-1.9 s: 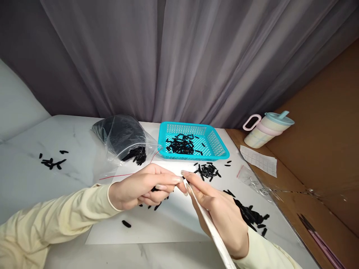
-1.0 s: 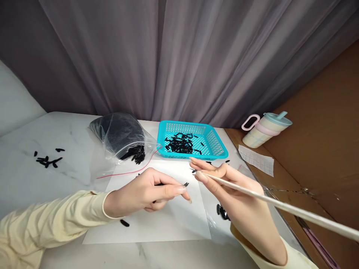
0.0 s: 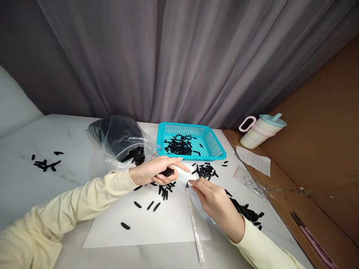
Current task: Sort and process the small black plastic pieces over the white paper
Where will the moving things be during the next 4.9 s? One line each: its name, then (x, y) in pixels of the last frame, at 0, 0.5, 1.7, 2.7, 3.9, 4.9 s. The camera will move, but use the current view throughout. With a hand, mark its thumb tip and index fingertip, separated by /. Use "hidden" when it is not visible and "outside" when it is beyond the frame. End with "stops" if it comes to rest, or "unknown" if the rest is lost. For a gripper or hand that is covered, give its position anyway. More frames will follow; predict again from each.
handful of black plastic pieces: (167, 172) (167, 192) (162, 192) (164, 193) stops
left hand: (184, 158)/(192, 172) (186, 170)/(178, 200) (178, 182)/(171, 199) (180, 184)/(169, 197) (179, 185)/(160, 195) (180, 187)/(158, 196)
right hand: (197, 184)/(187, 184) (177, 196)/(172, 194) (181, 193)/(179, 195) (176, 193)/(174, 191) (176, 196)/(175, 197) (176, 198)/(176, 202)

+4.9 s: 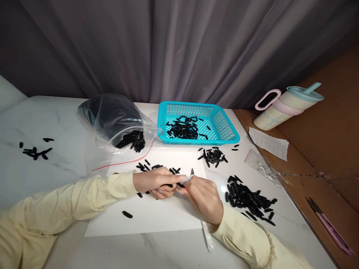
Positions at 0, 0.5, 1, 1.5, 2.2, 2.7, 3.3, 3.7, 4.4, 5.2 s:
handful of black plastic pieces: (168, 185) (167, 184) (166, 180) (168, 178) (167, 179) (168, 182) (165, 179) (162, 173) (165, 179) (166, 180)
small black plastic piece: (181, 185) (181, 185) (180, 180) (181, 176) (182, 173) (183, 174) (185, 175) (187, 172) (184, 179) (182, 179)
left hand: (187, 177)/(161, 186) (186, 178)/(161, 185) (184, 171)/(160, 180) (184, 167)/(162, 182) (184, 167)/(165, 181) (185, 169)/(167, 185) (181, 167)/(163, 182) (176, 167)/(168, 176) (184, 171)/(166, 182) (184, 172)/(168, 184)
right hand: (182, 189)/(182, 192) (181, 192)/(186, 198) (193, 181)/(191, 193) (186, 180)/(180, 175) (187, 178)/(183, 172) (185, 181)/(179, 167) (186, 181)/(181, 170) (189, 177)/(186, 169) (189, 183)/(187, 178) (185, 184)/(184, 179)

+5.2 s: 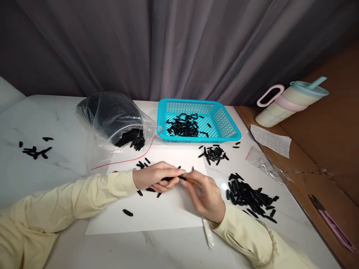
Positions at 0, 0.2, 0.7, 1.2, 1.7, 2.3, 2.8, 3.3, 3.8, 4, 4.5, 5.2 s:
handful of black plastic pieces: (167, 179) (166, 179) (166, 179) (165, 179) (164, 180) (165, 178) (165, 177) (162, 178) (162, 173) (161, 171) (161, 166) (163, 175)
left hand: (185, 170)/(169, 183) (184, 170)/(168, 183) (184, 175)/(163, 182) (184, 172)/(164, 183) (184, 175)/(167, 184) (184, 174)/(168, 184) (184, 174)/(174, 183) (183, 175)/(176, 182) (183, 174)/(177, 178) (183, 172)/(178, 176) (175, 150)/(180, 164) (181, 157)/(164, 180)
right hand: (186, 183)/(184, 177) (186, 183)/(185, 177) (187, 184)/(184, 185) (187, 186)/(184, 187) (187, 186)/(184, 186) (187, 184)/(183, 185) (187, 184)/(183, 184) (187, 186)/(183, 182) (188, 183)/(184, 181) (186, 184)/(182, 179) (203, 133)/(205, 121) (177, 174)/(168, 171)

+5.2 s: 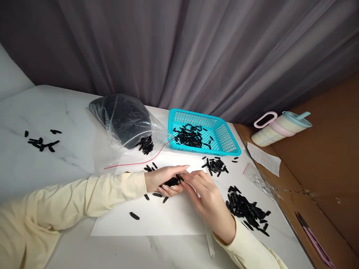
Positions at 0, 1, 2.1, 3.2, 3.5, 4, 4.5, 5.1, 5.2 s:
handful of black plastic pieces: (172, 181) (176, 190) (175, 192) (177, 181) (178, 182) (177, 181) hidden hidden hidden
small black plastic piece: (180, 178) (193, 188) (194, 189) stops
left hand: (191, 165)/(174, 186) (195, 182)/(187, 188) (197, 185)/(188, 191) (195, 187)/(186, 190) (195, 188)/(186, 192) stops
right hand: (187, 182)/(179, 178) (200, 191)/(198, 187) (199, 190)/(198, 189) (199, 192)/(198, 191) (199, 193)/(197, 190) (199, 192)/(197, 192) stops

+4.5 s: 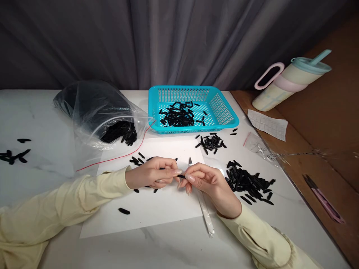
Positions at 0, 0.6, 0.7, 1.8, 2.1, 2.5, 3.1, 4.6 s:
left hand: (183, 171)/(173, 179) (183, 172)/(174, 181) (183, 172)/(174, 180) (177, 155)/(186, 170) (177, 156)/(184, 180) (180, 157)/(178, 177) (181, 163)/(184, 165) (181, 165)/(173, 173)
right hand: (187, 176)/(187, 178) (187, 176)/(186, 178) (188, 176)/(186, 178) (249, 164)/(253, 168) (176, 178)/(172, 173) (170, 179)/(163, 173) (186, 178)/(177, 171) (190, 176)/(183, 172)

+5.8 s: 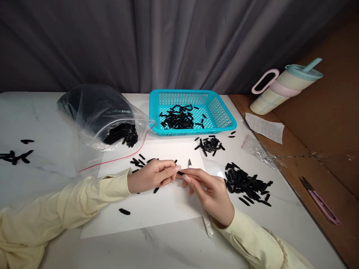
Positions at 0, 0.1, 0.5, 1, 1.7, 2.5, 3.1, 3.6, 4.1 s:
small black plastic piece: (181, 173) (181, 173) (181, 174) (178, 178) (187, 175) (182, 179) (181, 182) (180, 170) (179, 170)
right hand: (187, 177)/(180, 174) (187, 178)/(179, 174) (187, 177)/(180, 175) (182, 184)/(179, 172) (183, 179)/(189, 174) (187, 182)/(183, 181) (187, 187)/(181, 183) (189, 177)/(181, 174) (188, 175)/(180, 173)

